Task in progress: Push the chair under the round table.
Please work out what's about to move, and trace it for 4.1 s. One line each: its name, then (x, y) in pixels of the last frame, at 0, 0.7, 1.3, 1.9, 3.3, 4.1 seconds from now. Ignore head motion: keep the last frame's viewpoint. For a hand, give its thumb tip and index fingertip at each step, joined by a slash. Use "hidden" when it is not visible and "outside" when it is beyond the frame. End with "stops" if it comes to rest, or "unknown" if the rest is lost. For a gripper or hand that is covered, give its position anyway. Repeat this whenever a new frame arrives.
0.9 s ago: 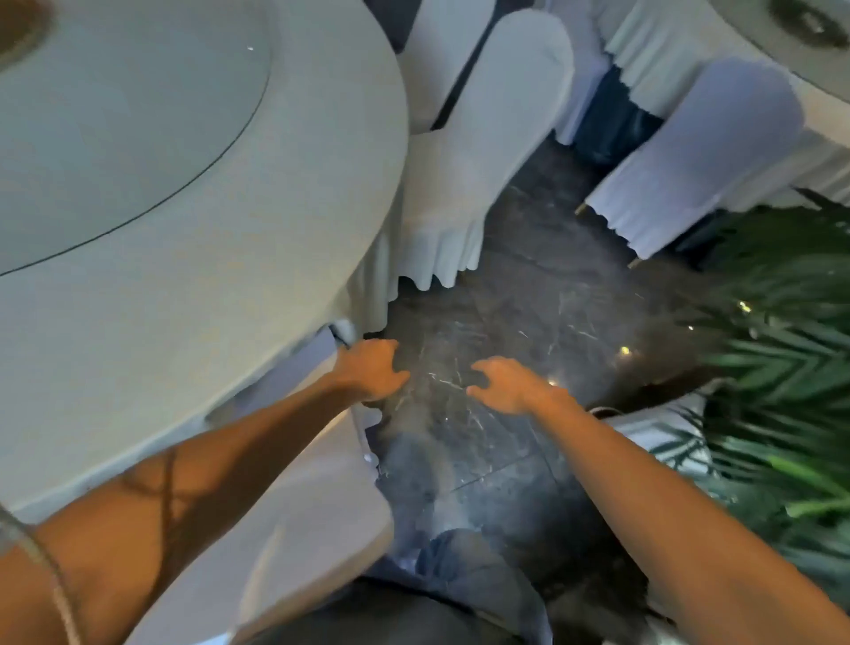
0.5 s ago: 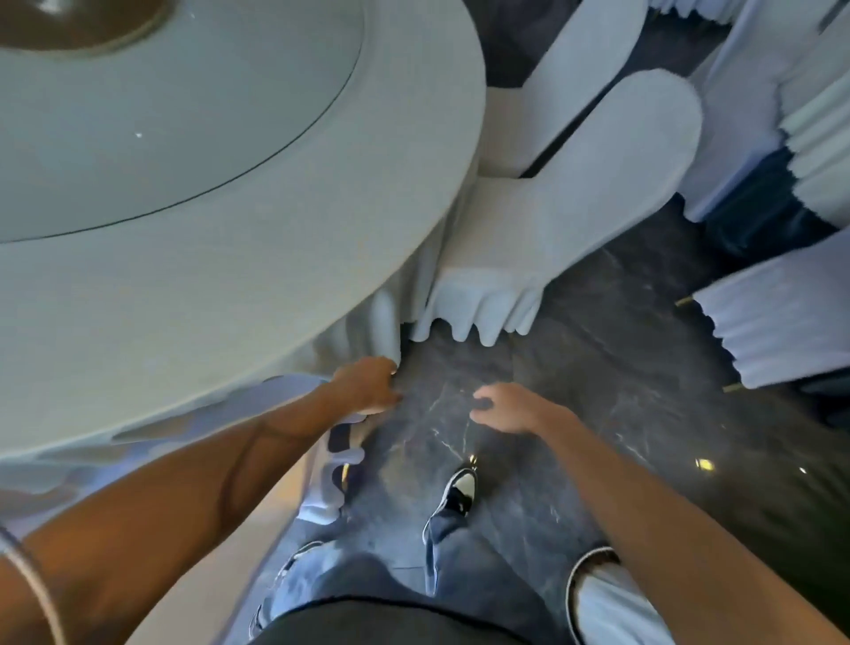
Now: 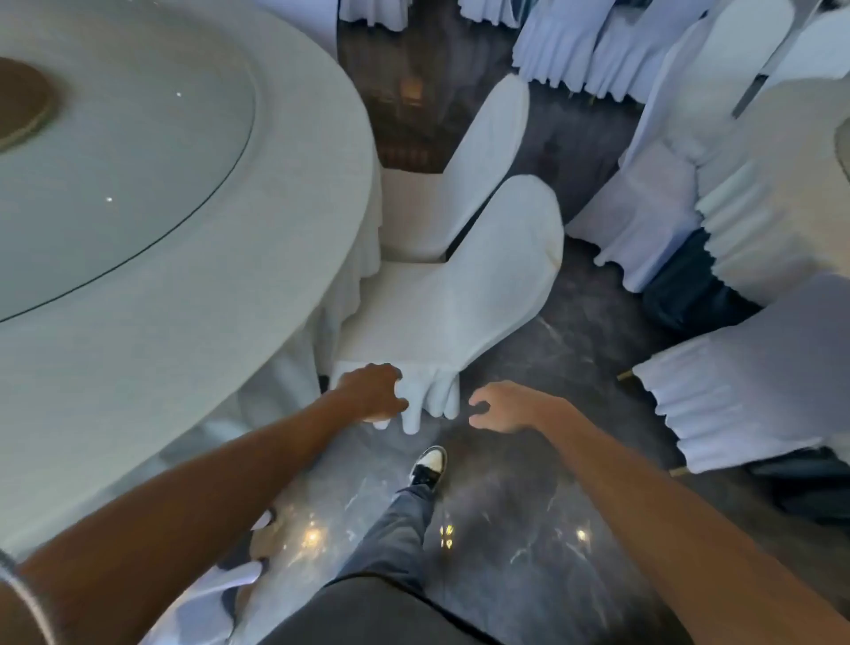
white covered banquet chair: (452, 306) (452, 306) (426, 296) (425, 314) (410, 316) (401, 310)
white covered banquet chair: (449, 193) (449, 193) (449, 193) (447, 184) (422, 185) (421, 183)
left hand: (406, 401)/(401, 372) (553, 178)/(528, 170) (543, 150)/(511, 160) (528, 191)/(513, 193) (495, 192)/(489, 195) (497, 179)/(478, 188)
right hand: (474, 416)/(481, 406) (595, 186)/(580, 178) (566, 116)/(544, 97) (526, 127)/(514, 132) (488, 127)/(480, 134) (493, 131)/(485, 129)

